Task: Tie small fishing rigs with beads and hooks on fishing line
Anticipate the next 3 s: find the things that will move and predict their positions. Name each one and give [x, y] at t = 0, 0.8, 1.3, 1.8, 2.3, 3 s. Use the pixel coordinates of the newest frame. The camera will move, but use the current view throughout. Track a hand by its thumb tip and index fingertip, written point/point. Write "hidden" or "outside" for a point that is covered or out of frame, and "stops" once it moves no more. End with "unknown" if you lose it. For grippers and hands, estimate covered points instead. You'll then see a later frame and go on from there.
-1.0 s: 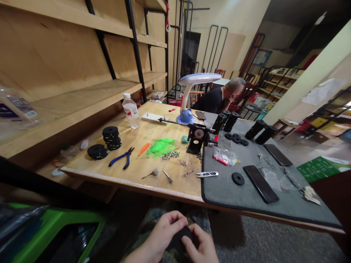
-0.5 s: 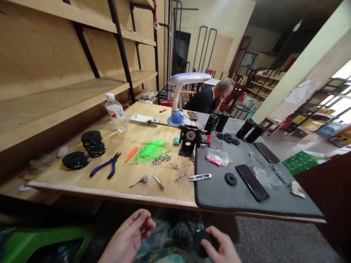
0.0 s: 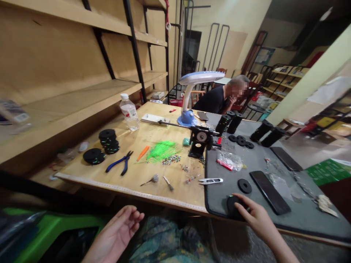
black foam spool with green bead: [236, 207] [235, 199] stops
left hand: [135, 213]/[133, 208] [186, 224]/[182, 237] [188, 224]/[187, 236] [187, 212]/[186, 210] [187, 215]/[185, 224] [186, 213]/[183, 224]
right hand: [236, 203]/[233, 196] [183, 216]/[180, 217] [184, 206]/[183, 213] [184, 214]/[184, 221] [189, 222]/[185, 211] [184, 220]/[183, 225]

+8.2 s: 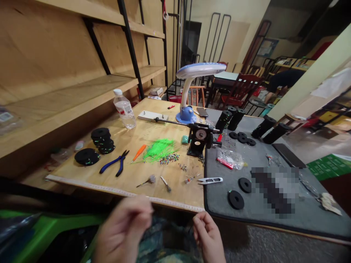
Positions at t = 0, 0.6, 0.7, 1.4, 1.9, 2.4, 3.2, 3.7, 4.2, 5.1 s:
orange bead bunch on wires: [190, 179] [190, 179] [190, 179] hidden hidden hidden [195, 197] [185, 220] [181, 216] [187, 225]
left hand: [156, 214]/[159, 212] [189, 217]/[186, 224] [189, 218]/[186, 226] [197, 183]/[194, 184] [192, 173]/[192, 174] [196, 177]/[194, 178] [199, 203]/[196, 206] [192, 222]/[186, 229] [187, 216]/[184, 223] [193, 226]/[188, 236]
right hand: [195, 216]/[195, 224] [186, 223]/[185, 232] [185, 224]/[185, 234] [199, 223]/[198, 230] [200, 220]/[199, 228] [199, 219]/[198, 227] [206, 218]/[204, 225] [194, 220]/[190, 222] [188, 231]/[188, 240] [192, 223]/[191, 230]

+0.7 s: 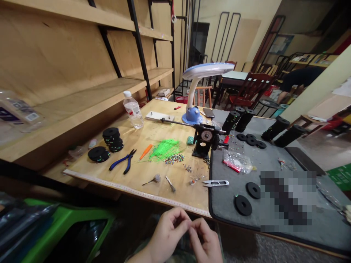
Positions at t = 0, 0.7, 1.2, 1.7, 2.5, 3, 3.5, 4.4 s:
orange bead bunch on wires: [194, 180] hidden hidden hidden [199, 200] [188, 222] [184, 218] [190, 228]
left hand: [193, 221]/[189, 228] [202, 185]/[199, 186] [197, 175]/[197, 176] [201, 179]/[199, 180] [203, 206]/[200, 208] [196, 225]/[189, 232] [190, 219]/[187, 225] [196, 229]/[192, 239]
right hand: [189, 227]/[188, 236] [203, 227]/[202, 234] [204, 224]/[203, 232] [203, 223]/[202, 230] [210, 222]/[208, 230] [197, 224]/[194, 224] [191, 234]/[191, 243] [196, 226]/[195, 234]

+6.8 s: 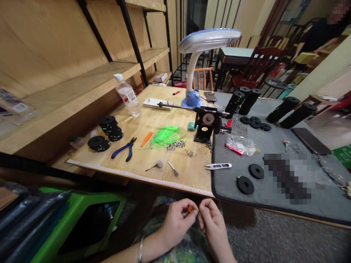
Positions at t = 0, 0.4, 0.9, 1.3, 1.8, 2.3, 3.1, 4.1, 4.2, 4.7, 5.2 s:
orange bead bunch on wires: [190, 209] [188, 201] [186, 193] [173, 183] [186, 200] [186, 203] [187, 202] [190, 206] [190, 206] [188, 203] [187, 205]
left hand: [198, 210]/[199, 215] [192, 201]/[196, 203] [191, 195]/[193, 197] [179, 187]/[181, 187] [191, 204]/[192, 206] [195, 208]/[193, 212] [192, 204]/[189, 207] [197, 207]/[190, 213] [197, 207]/[191, 212] [194, 203]/[189, 208] [194, 206]/[188, 211]
right hand: [201, 203]/[200, 210] [195, 207]/[197, 212] [195, 218]/[198, 222] [199, 215]/[203, 221] [202, 212]/[205, 221] [200, 215]/[199, 219] [197, 208]/[199, 217] [195, 204]/[195, 210] [196, 204]/[196, 210] [195, 206]/[194, 213] [199, 206]/[198, 212]

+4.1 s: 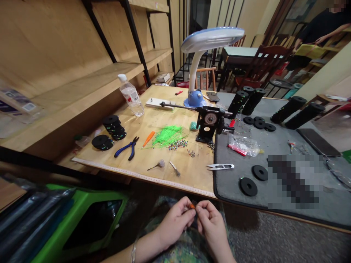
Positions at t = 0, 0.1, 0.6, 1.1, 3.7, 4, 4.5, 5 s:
orange bead bunch on wires: [191, 207] [192, 206] [189, 203] [189, 205] [201, 164] stops
dark bead bunch with silver stem: [175, 169] [175, 169] [175, 169] [175, 169] [186, 175] [193, 217] stops
left hand: [199, 208]/[192, 213] [198, 208]/[192, 213] [196, 204]/[190, 209] [196, 207]/[190, 212] [182, 176]/[186, 178] [199, 216]/[193, 215] [201, 213]/[193, 215] [201, 214]/[194, 216]
right hand: [197, 205]/[197, 210] [197, 204]/[197, 211] [196, 207]/[196, 214] [200, 207]/[200, 213] [205, 206]/[203, 212] [204, 206]/[202, 214] [200, 209]/[198, 214] [199, 209]/[197, 215]

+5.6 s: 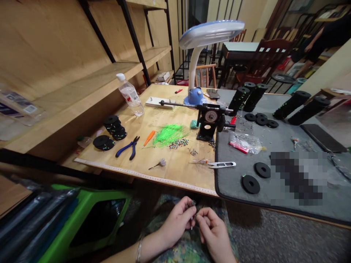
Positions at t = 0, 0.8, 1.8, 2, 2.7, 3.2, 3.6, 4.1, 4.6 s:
left hand: [200, 206]/[193, 209] [202, 210]/[195, 215] [204, 210]/[197, 214] [204, 211]/[197, 215] [202, 209]/[197, 213] [200, 208]/[194, 212] [203, 211]/[196, 215] [202, 210]/[197, 214] [196, 208]/[192, 210]
right hand: [197, 214]/[197, 220] [200, 209]/[199, 212] [201, 207]/[200, 213] [201, 207]/[200, 211] [201, 207]/[200, 212] [197, 215]/[196, 221] [202, 209]/[200, 211] [201, 209]/[201, 214] [209, 207]/[204, 203]

